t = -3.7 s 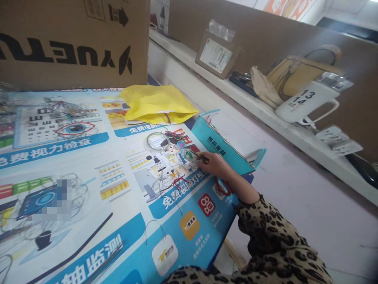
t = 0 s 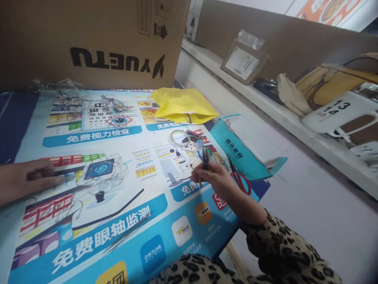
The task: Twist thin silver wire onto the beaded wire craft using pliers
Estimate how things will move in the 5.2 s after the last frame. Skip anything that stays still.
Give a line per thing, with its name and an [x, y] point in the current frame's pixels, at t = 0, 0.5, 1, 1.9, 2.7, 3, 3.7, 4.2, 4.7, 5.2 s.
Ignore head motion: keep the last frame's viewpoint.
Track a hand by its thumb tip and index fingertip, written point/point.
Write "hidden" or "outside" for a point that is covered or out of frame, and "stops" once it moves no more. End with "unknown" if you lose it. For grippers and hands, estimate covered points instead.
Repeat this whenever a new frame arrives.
yellow-handled needle-nose pliers: [206, 163] [94, 157] [76, 151] [86, 144] [91, 143] [92, 137] [102, 170] stops
right hand: [196, 169]/[195, 171] [87, 174]/[83, 158] [67, 164]/[61, 148] [69, 157]/[80, 158] [76, 159]/[87, 158] [79, 148]/[90, 155] [90, 166]/[103, 181] [92, 166]/[105, 180] [89, 169]/[104, 181] [92, 170]/[108, 182]

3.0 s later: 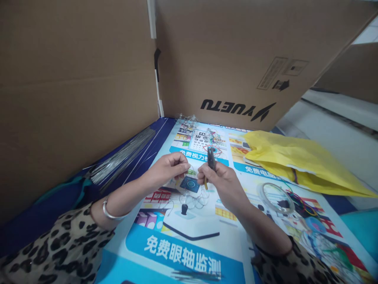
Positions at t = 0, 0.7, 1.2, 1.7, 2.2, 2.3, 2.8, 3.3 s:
yellow-handled needle-nose pliers: [211, 163] [204, 191] stops
small beaded silver wire craft: [190, 168] [193, 169] [192, 169] [192, 171] [191, 172] [192, 171] [191, 169] [193, 176]
left hand: [192, 165]/[186, 169] [192, 163]/[187, 167] [193, 167]/[188, 169] [192, 166]/[187, 169] [192, 166]/[188, 169] [192, 164]/[188, 168] [195, 167]/[191, 173] [194, 175]/[192, 179]
right hand: [202, 168]/[201, 174] [201, 184]/[199, 200] [200, 184]/[199, 199] stops

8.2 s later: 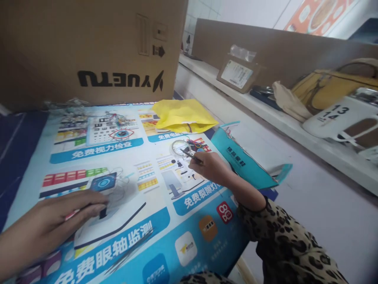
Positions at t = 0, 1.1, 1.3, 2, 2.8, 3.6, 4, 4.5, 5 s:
yellow-handled needle-nose pliers: [195, 159] [101, 159] [99, 162] [99, 163] [100, 165] [83, 176] [105, 158] [104, 162] [99, 163]
small beaded silver wire craft: hidden [86, 179] [82, 179] [81, 179] [84, 180] [62, 183] [79, 174] [82, 178] [83, 179]
right hand: [190, 165]/[194, 168] [93, 177]/[99, 175] [87, 181]/[96, 178] [82, 182]/[95, 178] [86, 180]/[93, 178] [68, 189]/[79, 192] [84, 172]/[95, 173] [87, 177]/[96, 177] [82, 178]/[94, 177]

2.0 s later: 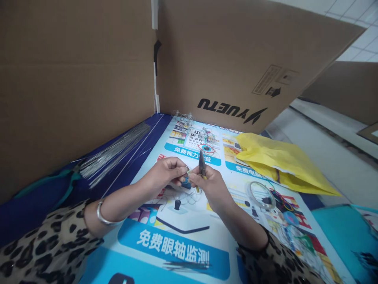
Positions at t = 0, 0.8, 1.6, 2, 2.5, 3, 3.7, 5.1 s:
yellow-handled needle-nose pliers: [202, 167] [200, 169] [196, 172] [209, 167] [204, 168] [202, 167] [193, 186] [197, 180]
small beaded silver wire craft: [188, 172] [188, 173] [185, 170] [190, 168] [188, 171] [189, 173] [186, 163] [186, 167]
left hand: [190, 169]/[185, 173] [190, 171]/[184, 174] [186, 169]/[185, 171] [186, 163]/[191, 166] [188, 166]/[186, 170] [190, 168]/[188, 173] [182, 159]/[185, 162] [183, 170]/[190, 169]
right hand: [189, 175]/[193, 176] [189, 174]/[191, 175] [188, 177]/[186, 181] [195, 169]/[197, 173] [191, 173]/[193, 175] [190, 172]/[192, 175] [193, 182]/[185, 197] [192, 182]/[195, 196]

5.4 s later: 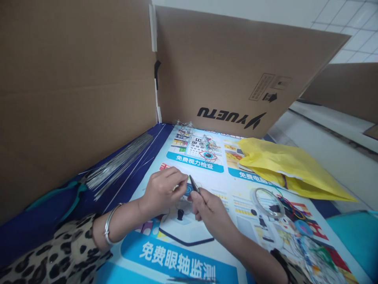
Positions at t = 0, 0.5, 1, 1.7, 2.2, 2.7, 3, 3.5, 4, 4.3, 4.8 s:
right hand: [192, 192]/[195, 209] [190, 192]/[191, 209] [189, 193]/[189, 208] [189, 194]/[186, 209] [190, 196]/[192, 207] [194, 195]/[196, 196] [195, 194]/[197, 200] [197, 192]/[201, 195] [195, 191]/[198, 201] [195, 191]/[196, 201] [194, 191]/[195, 200]

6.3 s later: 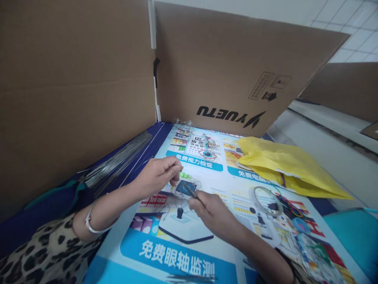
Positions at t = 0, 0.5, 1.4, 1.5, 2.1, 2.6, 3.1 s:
yellow-handled needle-nose pliers: [193, 193] [205, 187] [202, 188] stops
small beaded silver wire craft: [180, 167] [189, 190] [194, 187] [194, 187] [187, 178] stops
left hand: [181, 167]/[179, 177] [183, 187]/[177, 193] [194, 185]/[192, 187] [193, 183]/[191, 188] [186, 169]/[186, 177] [187, 172]/[186, 179] [189, 173]/[186, 181]
right hand: [190, 198]/[194, 209] [195, 193]/[194, 188] [195, 194]/[195, 203] [196, 192]/[196, 200] [202, 186]/[205, 186] [203, 187]/[206, 186] [207, 186]/[207, 186]

